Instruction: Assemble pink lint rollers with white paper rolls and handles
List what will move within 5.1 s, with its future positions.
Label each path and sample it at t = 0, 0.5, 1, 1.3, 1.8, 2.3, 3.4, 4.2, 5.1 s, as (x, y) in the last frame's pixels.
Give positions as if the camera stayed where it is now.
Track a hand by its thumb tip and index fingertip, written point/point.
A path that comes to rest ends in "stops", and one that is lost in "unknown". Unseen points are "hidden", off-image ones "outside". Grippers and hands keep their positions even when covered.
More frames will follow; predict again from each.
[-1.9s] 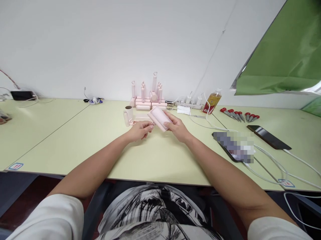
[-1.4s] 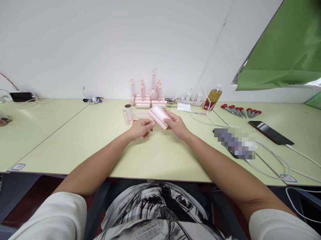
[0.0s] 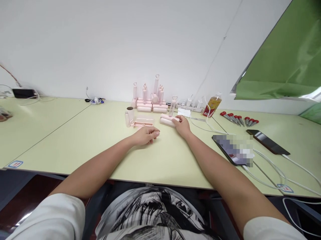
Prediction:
assembled pink lint roller: (168, 121) (161, 114) stops
white paper roll: (131, 115) (131, 115) (131, 115) (131, 115) (131, 114) (129, 107) (162, 125) (161, 126) (161, 127)
round pink end cap: hidden hidden hidden (148, 129) (148, 129) (148, 129) (149, 138) (149, 121) (151, 123)
left hand: (160, 134)/(159, 135) (162, 138)/(161, 137) (155, 129)/(156, 130) (127, 109)/(126, 106) (131, 114)/(131, 109) (130, 105)/(130, 104) (153, 143)/(149, 138) (147, 119)/(146, 119) (152, 127)/(150, 125)
right hand: (172, 119)/(174, 118) (166, 112)/(166, 109) (167, 110)/(169, 107) (165, 122)/(165, 120) (161, 130)/(160, 129) (161, 129)/(161, 127) (162, 128)/(163, 119) (161, 131)/(160, 123) (161, 131)/(159, 123)

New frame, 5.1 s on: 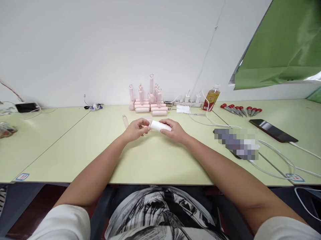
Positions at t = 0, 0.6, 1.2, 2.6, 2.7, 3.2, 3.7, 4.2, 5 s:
round pink end cap: (150, 124) (150, 124) (150, 125) (158, 123) (158, 123) (159, 122) (161, 121) (166, 119) (169, 124)
round pink end cap: hidden hidden hidden hidden hidden hidden (141, 132) (142, 133) (144, 124)
left hand: (152, 128)/(149, 125) (152, 127)/(149, 123) (152, 128)/(150, 124) (156, 131)/(149, 112) (155, 130)/(146, 109) (145, 125)/(146, 119) (141, 138)/(141, 135) (144, 137)/(141, 135) (144, 119)/(141, 122)
right hand: (161, 130)/(158, 123) (161, 132)/(157, 124) (161, 132)/(158, 124) (161, 131)/(158, 118) (161, 131)/(158, 117) (161, 130)/(160, 115) (162, 130)/(159, 119) (163, 125)/(167, 121) (163, 123)/(167, 119)

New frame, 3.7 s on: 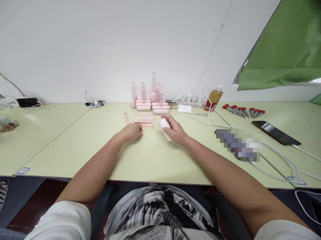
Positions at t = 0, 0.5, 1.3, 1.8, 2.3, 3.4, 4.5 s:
white paper roll: (166, 129) (165, 129) (158, 124) (154, 125) (152, 126) (160, 126) (163, 134)
round pink end cap: (162, 120) (168, 118) (170, 123) (166, 125) (164, 128) hidden hidden
round pink end cap: (142, 130) (142, 131) (145, 123) (142, 125) (141, 125) (151, 121) (161, 123)
left hand: (141, 136)/(142, 134) (145, 136)/(142, 133) (145, 118)/(142, 120) (138, 111)/(148, 122) (139, 112)/(150, 121) (153, 123)/(153, 119) (144, 129)/(144, 127)
right hand: (163, 129)/(160, 118) (164, 124)/(168, 120) (165, 122)/(168, 118) (159, 129)/(159, 123) (157, 132)/(157, 125) (163, 132)/(158, 122) (160, 133)/(160, 124)

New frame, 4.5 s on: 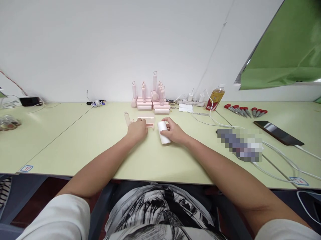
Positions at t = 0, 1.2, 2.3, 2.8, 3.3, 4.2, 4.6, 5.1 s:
white paper roll: (164, 133) (161, 129) (169, 123) (170, 122) (171, 119) (161, 124) (159, 127) (161, 127)
pink roller housing: (148, 125) (155, 122) (164, 121) (165, 121) (166, 118) (156, 124) (153, 124) (156, 125)
left hand: (145, 128)/(144, 126) (153, 129)/(156, 116) (166, 136)/(160, 134) (166, 135)/(162, 137) (168, 133)/(163, 135) (162, 130)/(156, 116) (156, 124)/(152, 120) unknown
right hand: (161, 132)/(161, 123) (159, 130)/(162, 116) (168, 120)/(171, 112) (170, 119)/(173, 111) unknown

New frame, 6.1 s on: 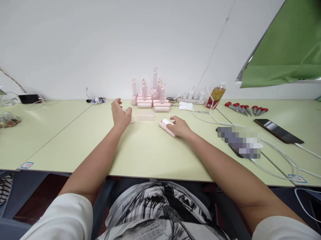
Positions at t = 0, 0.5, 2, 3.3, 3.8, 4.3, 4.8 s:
pink roller housing: (167, 129) (168, 128) (176, 129) hidden hidden hidden hidden
translucent pink handle: (127, 116) (128, 115) (154, 122) (146, 119) stops
small pink hanging loop plug: (133, 121) (133, 121) (157, 130) (161, 126) (160, 125) (158, 125) (161, 127)
left hand: (129, 109)/(122, 100) (135, 121)/(129, 117) (162, 123)/(160, 129) (154, 115)/(153, 118) (156, 114)/(152, 120) (157, 116)/(151, 121) (154, 111)/(152, 118)
right hand: (168, 125)/(170, 120) (169, 124)/(170, 119) (155, 132)/(152, 123) (158, 127)/(163, 130) (157, 127)/(165, 130) (156, 127)/(164, 131) (161, 117)/(164, 126)

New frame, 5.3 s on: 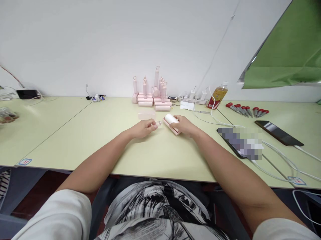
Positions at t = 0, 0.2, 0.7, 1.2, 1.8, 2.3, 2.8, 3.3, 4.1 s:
white paper roll: (173, 121) (175, 116) (176, 117) (175, 118) (174, 119) (171, 120) (172, 121) (163, 107) (155, 118)
pink roller housing: (171, 126) (170, 118) (170, 119) (169, 121) (168, 121) (166, 122) (166, 122) (163, 112) (158, 121)
translucent pink roller cover: (147, 116) (147, 116) (147, 116) (147, 116) (147, 116) (147, 116) (147, 116) (147, 116) (149, 109)
translucent pink handle: (153, 125) (153, 123) (155, 124) (156, 125) (156, 125) (156, 126) (156, 127) (165, 127) (168, 134)
small pink hanging loop plug: hidden hidden hidden hidden hidden hidden hidden (168, 140) (175, 142)
left hand: (158, 128)/(154, 129) (158, 127)/(156, 129) (159, 127)/(160, 125) (161, 129)/(159, 125) (159, 126)/(158, 130) (159, 128)/(152, 133) (161, 126)/(156, 131) (160, 120)/(160, 127) (145, 113)/(144, 112)
right hand: (169, 125)/(170, 118) (173, 117)/(170, 115) (171, 117)/(170, 114) (172, 118)/(169, 115) (170, 119)/(171, 113) (166, 122)/(168, 115) (174, 110)/(168, 114) (159, 120)/(160, 120) (157, 127)/(160, 128)

